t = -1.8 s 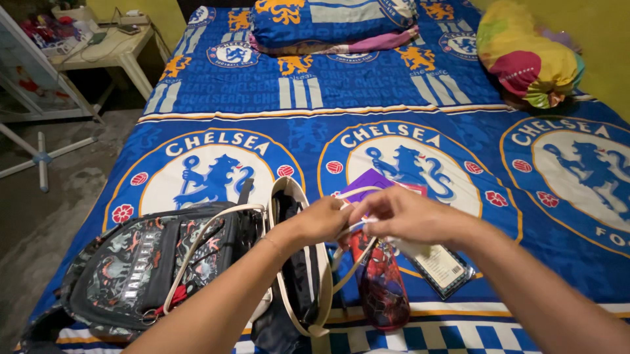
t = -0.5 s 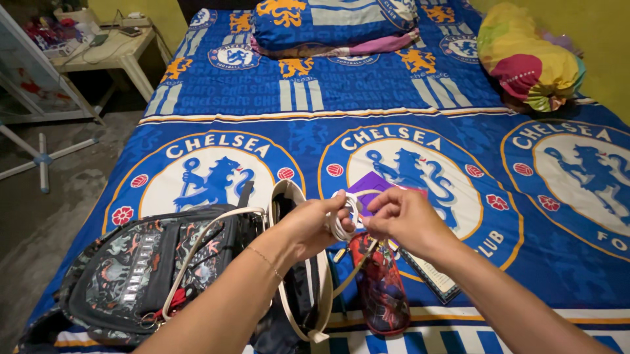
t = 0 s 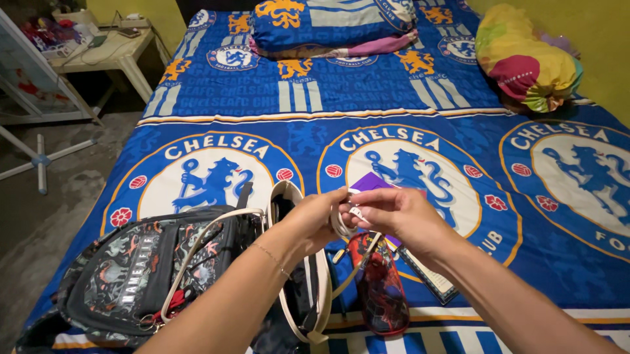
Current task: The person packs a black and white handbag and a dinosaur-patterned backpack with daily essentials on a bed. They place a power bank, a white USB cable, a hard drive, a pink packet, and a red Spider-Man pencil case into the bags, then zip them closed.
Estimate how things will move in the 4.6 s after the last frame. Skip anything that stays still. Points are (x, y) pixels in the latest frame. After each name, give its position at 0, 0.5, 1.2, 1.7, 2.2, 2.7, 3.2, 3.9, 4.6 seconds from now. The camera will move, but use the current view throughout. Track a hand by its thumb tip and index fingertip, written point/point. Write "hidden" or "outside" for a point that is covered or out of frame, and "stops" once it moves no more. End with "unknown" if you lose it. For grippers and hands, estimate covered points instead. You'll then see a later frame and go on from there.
white USB cable with charger: (345, 216) (344, 219) (353, 213) (366, 215) (366, 216) (355, 198) (361, 189) (349, 247) (345, 235)
left hand: (346, 187)/(352, 201) (340, 192)/(344, 204) (351, 184)/(357, 201) (366, 199)/(365, 223) (355, 193)/(367, 208) (347, 179)/(356, 194) (350, 170)/(360, 193) (361, 231)/(350, 252) (321, 195)/(312, 194)
right hand: (366, 212)/(354, 204) (356, 219)/(343, 213) (364, 211)/(352, 212) (366, 222)/(363, 214) (377, 200)/(362, 205) (385, 216)/(370, 197) (380, 191)/(378, 178) (347, 271)/(341, 209) (334, 236)/(333, 210)

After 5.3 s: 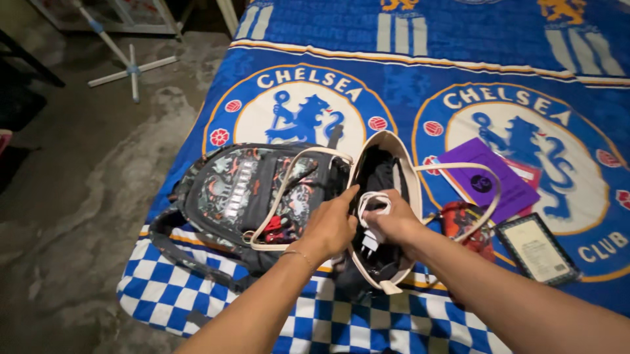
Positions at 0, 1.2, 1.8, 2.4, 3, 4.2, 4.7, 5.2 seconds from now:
white USB cable with charger: (372, 214) (364, 245) (363, 241) hidden hidden hidden hidden hidden
black and white handbag: (384, 202) (383, 209) (384, 209) (384, 209) (384, 213) (387, 209) (378, 204) (381, 218)
left hand: (351, 218)/(354, 185) (332, 217)/(342, 189) (350, 237)/(358, 221) (389, 295)/(375, 252) (374, 265)/(373, 257) (393, 290)/(395, 278) (378, 281)/(380, 272) (376, 306)/(372, 299)
right hand: (366, 216)/(374, 200) (365, 254)/(374, 244) (365, 269)/(371, 273) (384, 235)/(381, 234) (387, 245)/(380, 236) (388, 237)/(391, 231) (377, 232)/(382, 225) (388, 228)/(395, 228)

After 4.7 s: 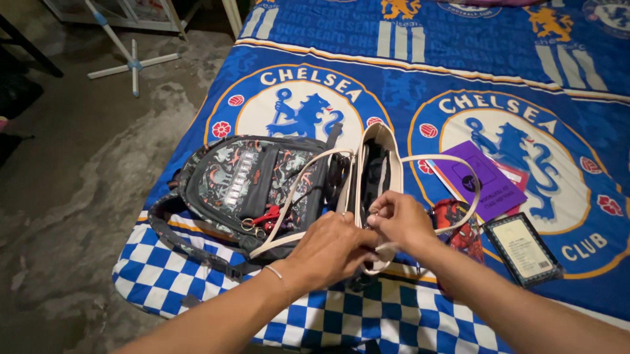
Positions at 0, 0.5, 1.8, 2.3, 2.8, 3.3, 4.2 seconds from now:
black and white handbag: (372, 192) (374, 206) (376, 213) (384, 224) (388, 160) (389, 120) (375, 114)
left hand: (371, 260)/(372, 252) (368, 283)/(364, 276) (383, 277)/(363, 273) (376, 227)/(355, 221) (382, 164)/(379, 166) (387, 136)/(380, 140) (238, 203)/(220, 199)
right hand: (370, 220)/(375, 213) (381, 216)/(387, 216) (404, 160)/(421, 156) (390, 233)/(393, 223) (405, 159)/(404, 147) (407, 130)/(404, 116) (371, 171)/(374, 146)

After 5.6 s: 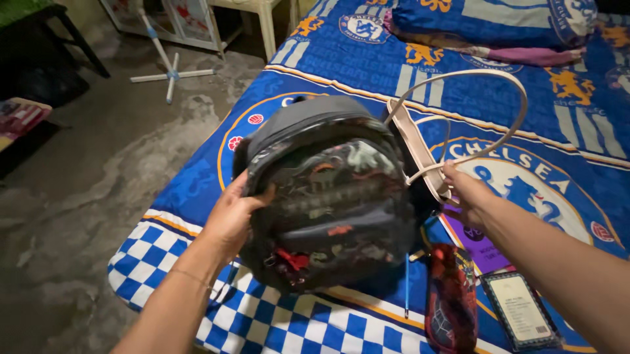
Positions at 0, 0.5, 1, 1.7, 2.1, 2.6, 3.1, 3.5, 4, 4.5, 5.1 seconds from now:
black and white handbag: (418, 152) (402, 162) stops
dinosaur-patterned backpack: (325, 202) (372, 227) (363, 226) (356, 224) (355, 224) (356, 223) (357, 221) (355, 214) (338, 238) (334, 235) (333, 240)
left hand: (272, 196)/(277, 165) (334, 215)/(342, 192) (319, 219)/(323, 186) (290, 255)/(276, 253) (301, 244)/(299, 254) (301, 245)/(305, 253) (301, 230)/(295, 229) (298, 229)/(290, 219) (278, 258)/(275, 234) (310, 253)/(297, 221) (314, 265)/(307, 213)
right hand: (444, 163)/(436, 177) (449, 176)/(432, 192) (429, 172)/(428, 169) (414, 176)/(425, 164) (412, 180)/(425, 167) (413, 183)/(425, 169) (408, 182)/(439, 156) (312, 274)/(285, 228) (303, 247)/(304, 246) (313, 238)/(309, 236) (311, 220)/(309, 225)

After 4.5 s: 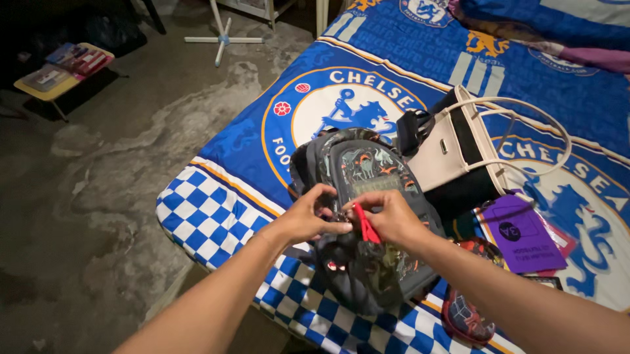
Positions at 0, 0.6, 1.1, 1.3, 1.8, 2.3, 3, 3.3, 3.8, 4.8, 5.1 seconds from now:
dinosaur-patterned backpack: (369, 216) (370, 221) (375, 228) (378, 216) (378, 216) (374, 215) (371, 211) (368, 211) stops
left hand: (344, 228)/(335, 197) (348, 240)/(347, 191) (342, 254)/(347, 208) (331, 232)/(331, 197) (332, 192)/(330, 183) (358, 182)/(350, 170) (351, 180)/(352, 168) (343, 187)/(340, 177) (403, 194)/(397, 174) (400, 196)/(395, 187) (397, 197)/(391, 188)
right hand: (350, 215)/(346, 213) (352, 197)/(349, 202) (370, 154)/(362, 157) (370, 151)/(370, 154) (368, 158)/(368, 164) (396, 153)/(391, 157) (403, 158)/(401, 162) (444, 171)/(442, 171) (471, 166)/(445, 181) (448, 196)/(439, 202) (454, 200)/(437, 208)

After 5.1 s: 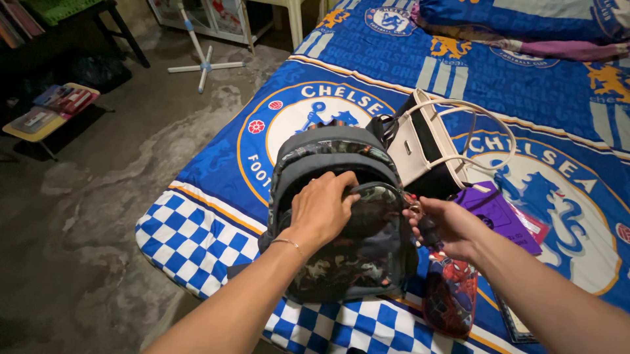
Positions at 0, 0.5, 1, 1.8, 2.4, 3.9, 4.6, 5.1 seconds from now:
dinosaur-patterned backpack: (341, 216) (341, 217) (340, 214) (339, 218) (363, 223) (342, 214) (356, 228) (354, 227)
black-bordered flat box with cream label: (516, 323) (516, 323) (516, 323) (516, 323) (516, 323) (530, 290) (445, 186) (413, 125)
left hand: (357, 198)/(352, 190) (353, 197)/(351, 191) (353, 206)/(351, 197) (361, 231)/(372, 216) (408, 227)/(406, 205) (494, 292)/(462, 253) (360, 177)/(353, 148) (362, 207)/(363, 201)
right hand: (420, 195)/(406, 205) (412, 212)/(406, 217) (417, 242)/(412, 241) (414, 244)/(421, 227) (486, 304)/(483, 316) (521, 324)/(506, 317) (452, 211)/(449, 201) (414, 163)/(422, 148)

